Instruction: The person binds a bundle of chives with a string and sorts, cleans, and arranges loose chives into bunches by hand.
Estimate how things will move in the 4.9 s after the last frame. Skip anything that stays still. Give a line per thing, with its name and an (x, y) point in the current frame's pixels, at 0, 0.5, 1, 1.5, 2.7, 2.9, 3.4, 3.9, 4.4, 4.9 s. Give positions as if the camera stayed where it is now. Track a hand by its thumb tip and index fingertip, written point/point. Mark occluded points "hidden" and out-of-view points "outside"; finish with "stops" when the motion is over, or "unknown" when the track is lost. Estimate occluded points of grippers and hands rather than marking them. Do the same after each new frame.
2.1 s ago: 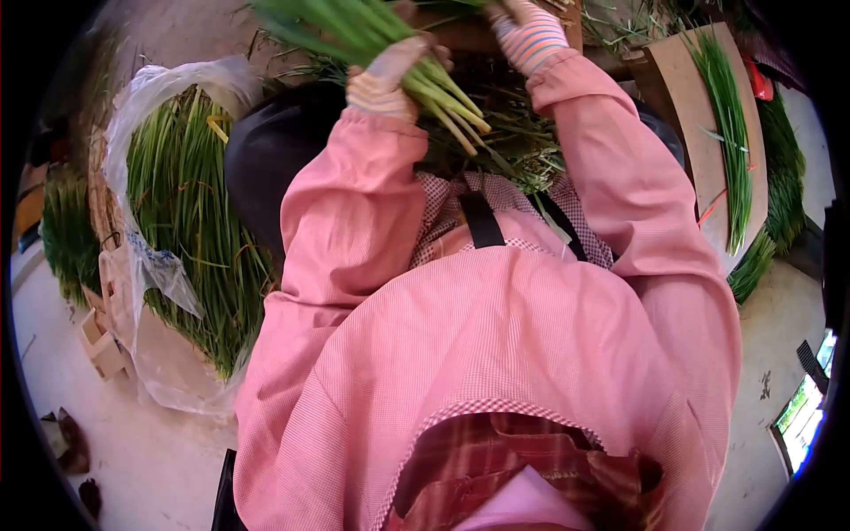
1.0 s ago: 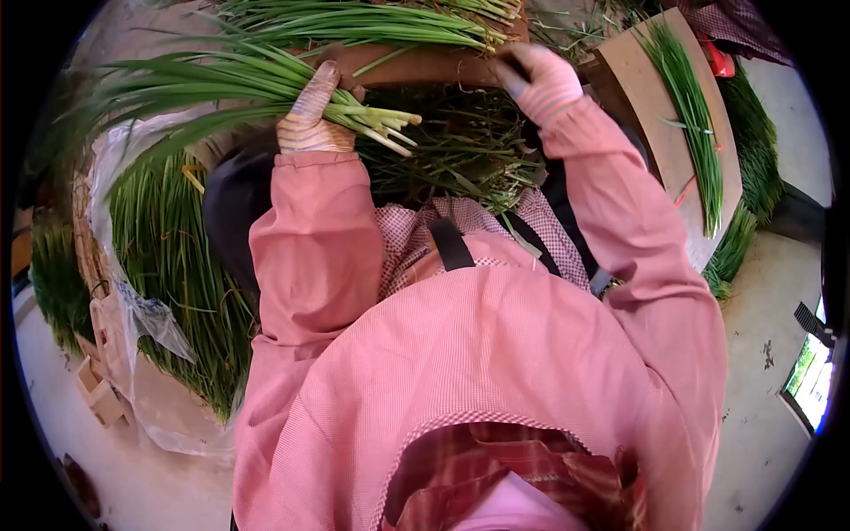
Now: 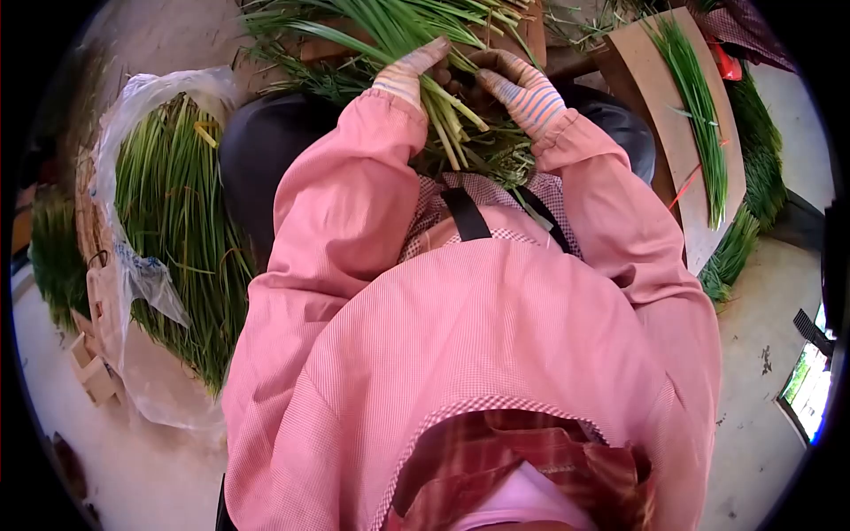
bunch of cleaned green chives: (398, 40) (364, 38) (389, 42) (408, 57) (377, 43) (391, 36) (350, 33) (329, 36) (270, 54) (351, 44)
left hand: (443, 40)/(445, 50) (409, 31)/(404, 33) (421, 41)/(421, 39) (445, 53)/(439, 48) (430, 43)/(421, 60) (439, 35)/(435, 51) (408, 30)/(399, 34) (364, 21)/(359, 20) (341, 34)/(325, 17) (414, 37)/(407, 45)
right hand: (480, 71)/(470, 59) (451, 51)/(450, 51) (478, 69)/(464, 80) (443, 96)/(439, 80) (488, 55)/(494, 43) (475, 80)/(480, 68) (492, 79)/(490, 74) (438, 41)/(439, 41) (494, 56)/(496, 40) (479, 33)/(488, 20)

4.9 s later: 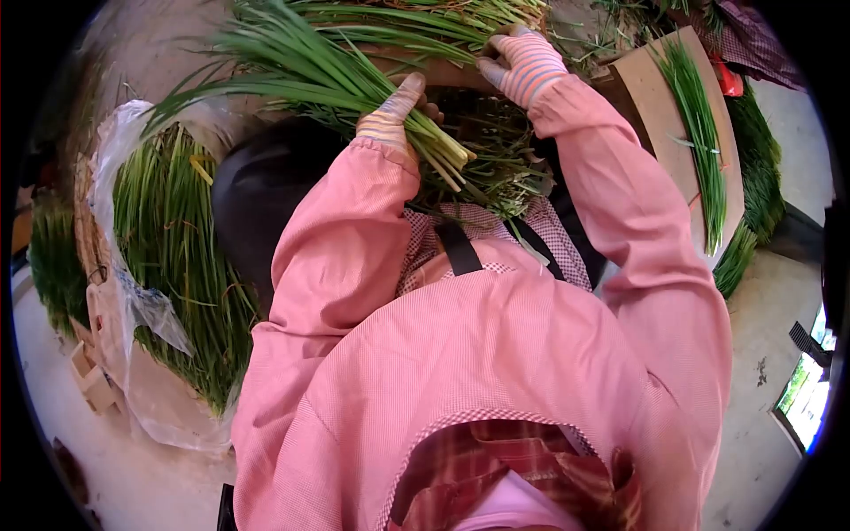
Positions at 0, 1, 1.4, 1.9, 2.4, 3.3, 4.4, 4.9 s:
bunch of cleaned green chives: (348, 82) (309, 90) (257, 100) (263, 97) (256, 109) (375, 79) (349, 62) (452, 28)
left hand: (413, 76)/(406, 82) (365, 79)/(365, 81) (253, 106)/(264, 96) (287, 85)/(297, 66) (332, 114)/(328, 77) (424, 81)/(420, 69) (405, 56)/(406, 51) outside
right hand: (481, 66)/(490, 51) (476, 154)/(493, 122) (461, 120)/(470, 105) (446, 139)/(446, 123) unknown

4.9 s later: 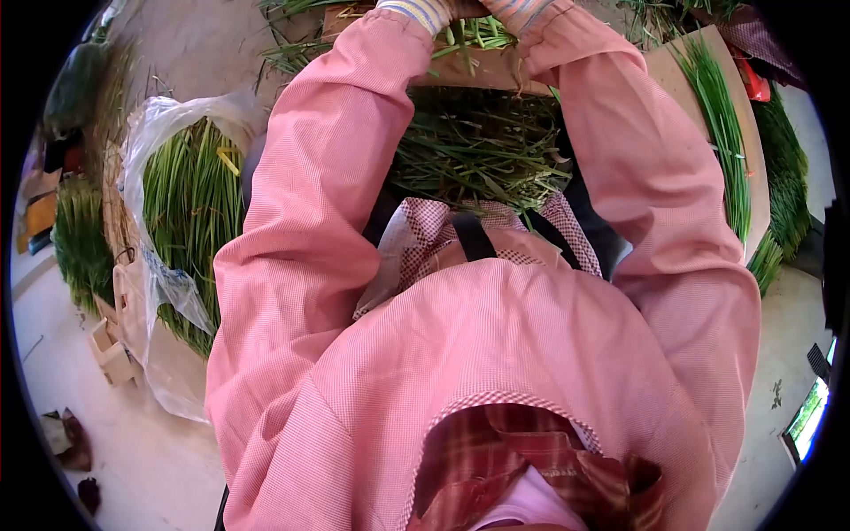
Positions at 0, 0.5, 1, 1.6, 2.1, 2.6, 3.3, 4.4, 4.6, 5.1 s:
bunch of cleaned green chives: (458, 27) (452, 21) outside (656, 6) (645, 235) (798, 238) (719, 133) (719, 108) stops
left hand: outside outside (528, 11)/outside (713, 126)/(704, 118) (615, 76)/(624, 84) unknown
right hand: outside outside (594, 156)/(606, 126) (643, 220)/(695, 151) (657, 325)/(669, 290) (787, 248)/(800, 229) (725, 228)/(747, 210) (536, 25)/outside (536, 25)/outside (529, 33)/(501, 1)

